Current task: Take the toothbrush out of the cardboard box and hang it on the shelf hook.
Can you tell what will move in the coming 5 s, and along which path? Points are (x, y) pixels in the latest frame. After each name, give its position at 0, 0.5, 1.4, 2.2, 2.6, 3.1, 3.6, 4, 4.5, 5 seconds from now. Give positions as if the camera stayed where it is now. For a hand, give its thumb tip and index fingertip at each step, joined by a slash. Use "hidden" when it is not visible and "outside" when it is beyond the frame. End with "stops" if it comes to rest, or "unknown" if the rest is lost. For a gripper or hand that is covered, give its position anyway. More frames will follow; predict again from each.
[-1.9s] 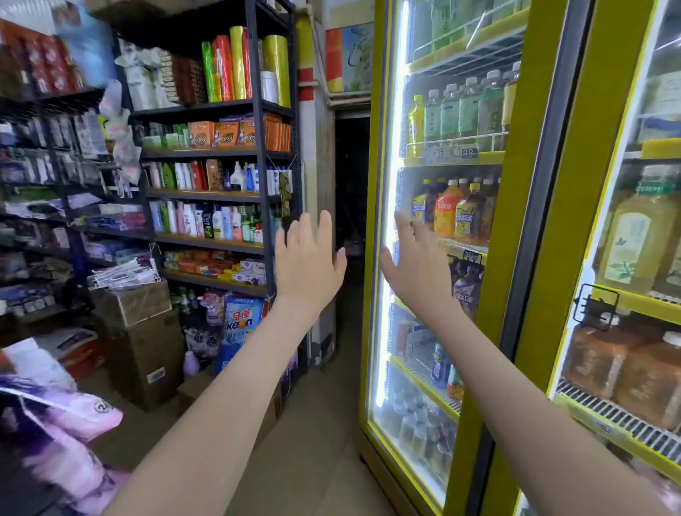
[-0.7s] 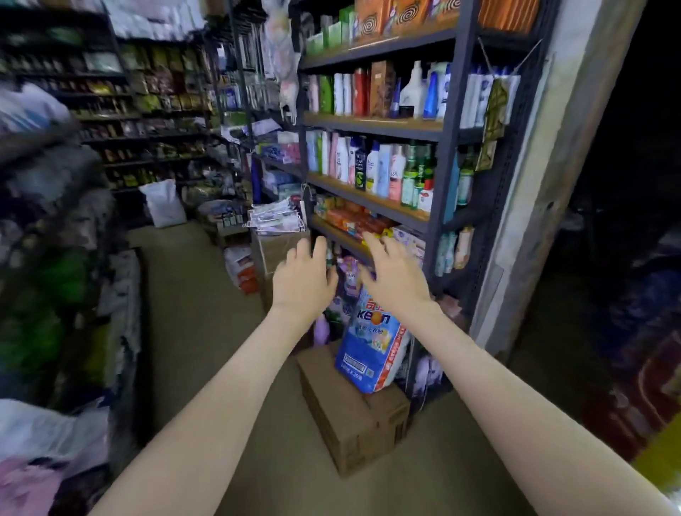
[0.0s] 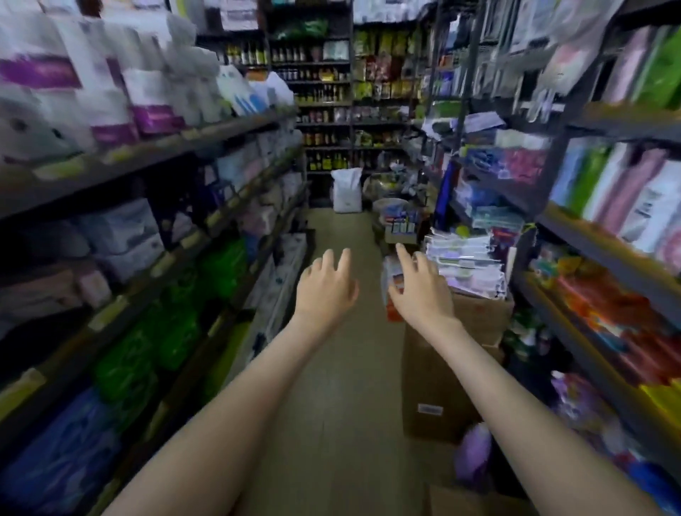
green toothbrush in green-label case: hidden hidden hidden (466, 235) (460, 236) (456, 224) (455, 219) (465, 188) (479, 104) (480, 99)
purple toothbrush in green-label case: hidden hidden hidden (459, 217) (459, 217) (455, 222) (458, 237) (466, 189) (482, 101) (491, 99)
left hand: (351, 293)/(339, 262) (369, 200)/(365, 183) (434, 171)/(443, 163) (449, 222)/(465, 222) (451, 227)/(467, 227) (462, 218)/(477, 213) (456, 218)/(476, 209) (466, 187)/(480, 172) (483, 102)/(487, 83) (485, 96)/(488, 78)
right hand: (391, 278)/(402, 241) (396, 190)/(405, 171) (445, 182)/(459, 172) (459, 235)/(474, 236) (457, 234)/(468, 237) (457, 226)/(469, 230) (452, 243)/(468, 244) (467, 199)/(480, 181) (488, 103)/(491, 78) (494, 96)/(499, 75)

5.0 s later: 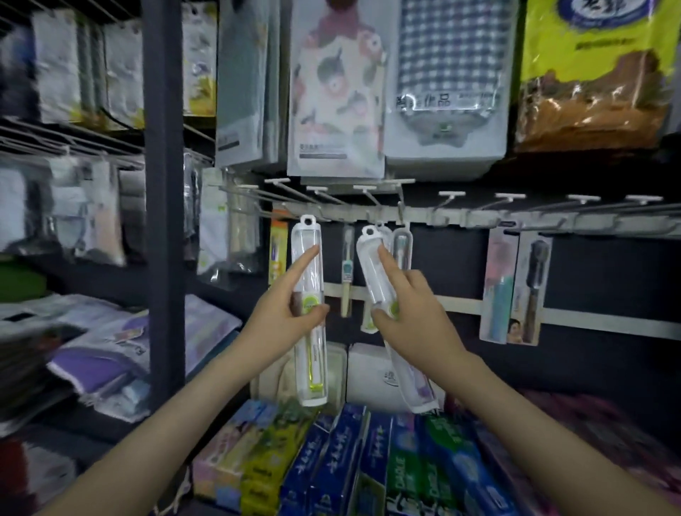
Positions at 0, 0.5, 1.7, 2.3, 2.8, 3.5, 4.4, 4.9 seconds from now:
green toothbrush in green-label case: (310, 312) (308, 300) (326, 318) (358, 300) (361, 303) (372, 280) stops
purple toothbrush in green-label case: (395, 319) (376, 295) (363, 275) hidden hidden hidden hidden hidden
left hand: (327, 302)/(318, 240) (324, 291)/(316, 232) (337, 314)/(314, 247) (315, 268)/(307, 224) (321, 281)/(316, 239) (358, 312)/(352, 271) outside outside
right hand: (372, 304)/(379, 239) (357, 277)/(377, 216) (322, 279)/(334, 246) (356, 257)/(374, 211) (358, 257)/(377, 217) (388, 284)/(405, 248) outside outside

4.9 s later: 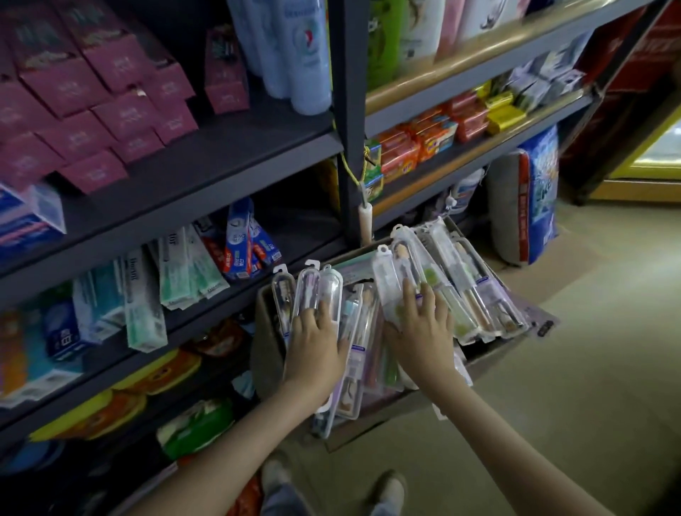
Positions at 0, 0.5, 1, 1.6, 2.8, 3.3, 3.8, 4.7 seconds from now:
orange-head toothbrush in purple-label case: (411, 283) (414, 291) (382, 284) (320, 318) (232, 341) (163, 286) hidden hidden
green toothbrush in green-label case: (438, 285) (438, 285) (438, 285) (429, 278) (343, 332) (252, 244) hidden hidden
left hand: (346, 327)/(320, 290) (345, 333)/(326, 289) (376, 300)/(356, 260) (326, 310)/(309, 276) (238, 334)/(225, 293) (161, 281)/(137, 218) unknown
right hand: (385, 331)/(410, 292) (409, 312)/(419, 288) (378, 303)/(394, 263) (432, 297)/(449, 263) (325, 340)/(357, 283) (240, 259)/(245, 162) unknown

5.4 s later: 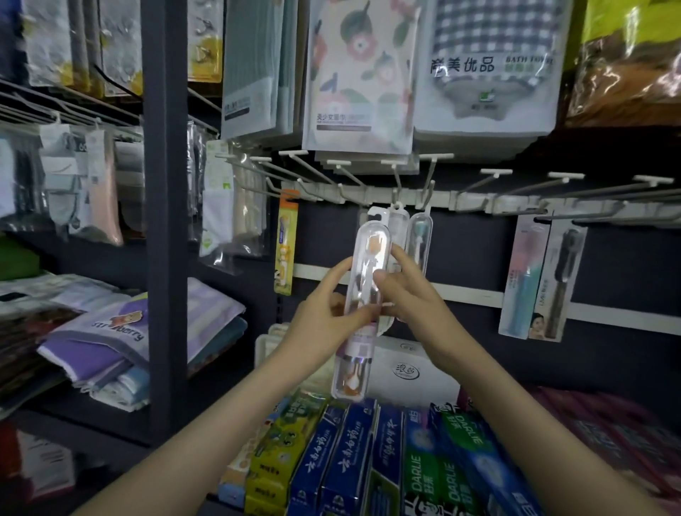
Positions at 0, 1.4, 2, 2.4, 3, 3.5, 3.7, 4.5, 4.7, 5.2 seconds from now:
orange-head toothbrush in purple-label case: (362, 306) (419, 265) stops
purple-head toothbrush in purple-label case: outside outside outside outside outside outside outside outside (633, 426) (394, 276)
teal-head toothbrush in purple-label case: outside outside outside outside outside outside outside outside outside (537, 310)
left hand: (380, 303)/(368, 251) (442, 327)/(434, 283) outside outside outside outside outside outside outside/(663, 362) (418, 302)/(397, 210)
right hand: (371, 271)/(374, 238) (468, 328)/(488, 283) outside outside outside outside outside outside outside (509, 287)/(542, 202)

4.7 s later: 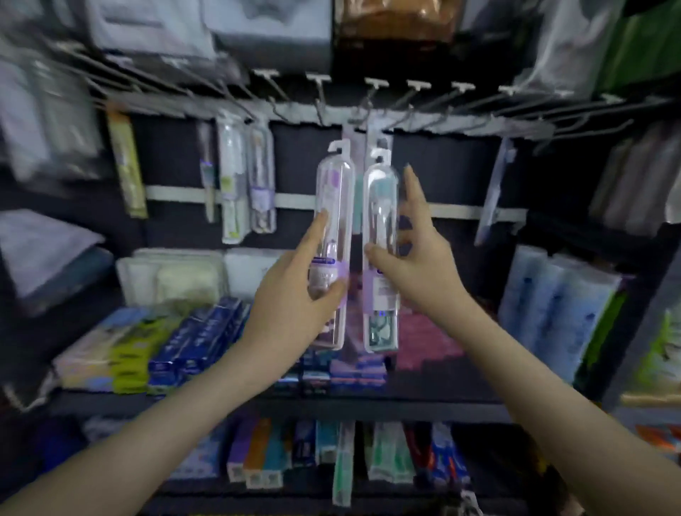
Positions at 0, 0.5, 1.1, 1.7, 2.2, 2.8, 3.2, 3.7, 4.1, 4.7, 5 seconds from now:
purple-head toothbrush in purple-label case: (331, 250) (165, 163) (156, 173) (168, 191) (182, 189) (206, 190) (231, 174) (233, 176) (261, 184) (261, 173) (261, 173)
teal-head toothbrush in purple-label case: (381, 255) (291, 186) (232, 183) (224, 170) (251, 183) (227, 164) (227, 164) (227, 164) (227, 164) hidden hidden
left hand: (350, 275)/(328, 202) (191, 184)/(138, 98) (174, 197)/(130, 127) (181, 211)/(140, 153) (195, 209)/(160, 156) (221, 209)/(185, 153) (203, 201)/(183, 146) (230, 209)/(230, 159) (234, 214)/(226, 159) (243, 231)/(218, 185) (365, 369)/(352, 314)
right hand: (372, 245)/(406, 163) (282, 174)/(295, 100) (224, 173)/(235, 104) (218, 162)/(228, 96) (240, 174)/(251, 121) (195, 179)/(225, 129) (215, 178)/(229, 127) (218, 173)/(230, 111) (249, 175)/(261, 133) (273, 235)/(281, 195) (394, 380)/(382, 334)

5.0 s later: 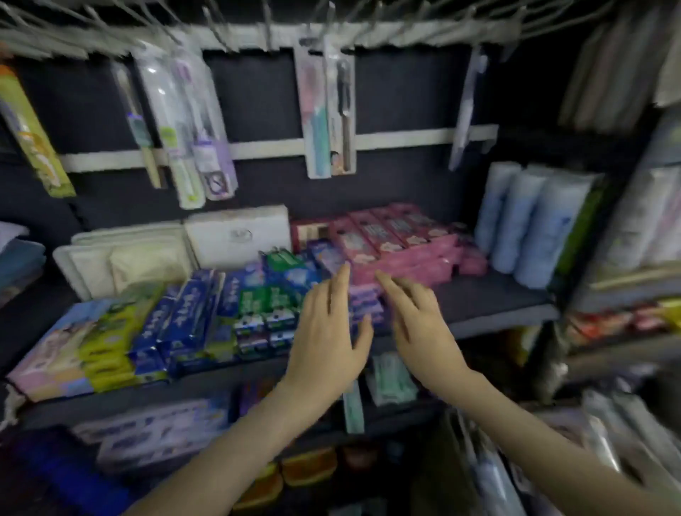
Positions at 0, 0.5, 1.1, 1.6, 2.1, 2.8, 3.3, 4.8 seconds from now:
orange-head toothbrush in purple-label case: hidden outside (578, 500) (533, 428) (290, 205) (74, 164) outside outside
teal toothbrush in green-label case: hidden (634, 509) (617, 496) (573, 430) (375, 221) (172, 148) (135, 134) (137, 142)
left hand: (372, 313)/(347, 260) outside/(546, 471) outside/(568, 469) (540, 450)/(513, 386) (307, 238)/(266, 172) (125, 199)/(38, 131) (58, 197)/outside (63, 188)/outside
right hand: (399, 317)/(379, 275) outside/(654, 490) outside/(636, 463) (557, 460)/(567, 423) (352, 240)/(383, 183) (157, 166)/(150, 65) (118, 147)/(107, 39) (122, 159)/(129, 81)

